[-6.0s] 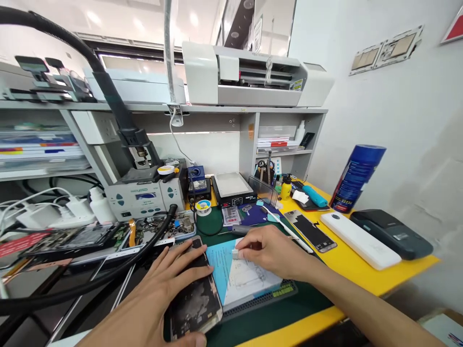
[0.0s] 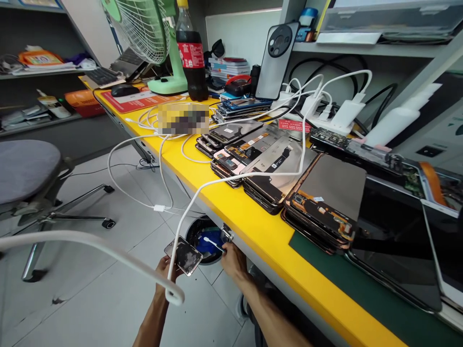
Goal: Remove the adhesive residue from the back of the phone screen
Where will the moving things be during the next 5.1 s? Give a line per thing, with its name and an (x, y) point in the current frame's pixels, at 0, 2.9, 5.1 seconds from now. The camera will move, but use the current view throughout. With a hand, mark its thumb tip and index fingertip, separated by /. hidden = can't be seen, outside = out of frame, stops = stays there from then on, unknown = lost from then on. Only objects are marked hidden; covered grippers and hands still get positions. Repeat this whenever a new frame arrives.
phone screen with adhesive residue: (184, 255) outside outside

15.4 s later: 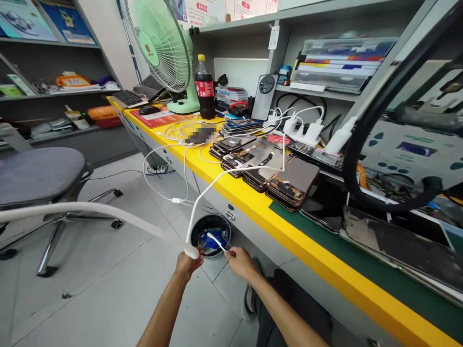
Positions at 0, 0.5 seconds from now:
small razor blade: (220, 265) (200, 243)

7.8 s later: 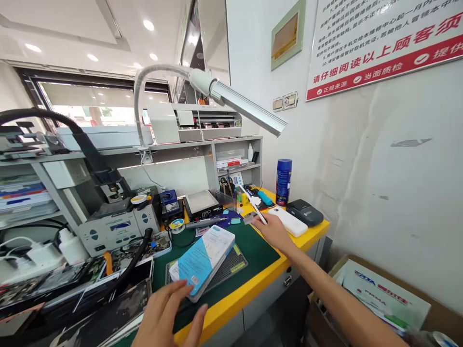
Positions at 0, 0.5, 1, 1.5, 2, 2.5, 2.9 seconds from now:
white toothbrush: (254, 206) (223, 209) (222, 204) (213, 212) (216, 216) stops
blue and white box: (203, 258) (208, 256) (178, 247) (201, 256) (201, 257) (203, 263) (203, 265)
left hand: (198, 298)/(192, 281) (199, 272)/(185, 253) (169, 259)/(161, 243) (182, 284)/(183, 250) (182, 290)/(189, 254) (180, 293)/(192, 255) (181, 296)/(190, 256)
right hand: (247, 223)/(250, 224) (225, 217)/(228, 216) (223, 217)/(225, 218) (219, 224)/(221, 230) (219, 229)/(222, 233) stops

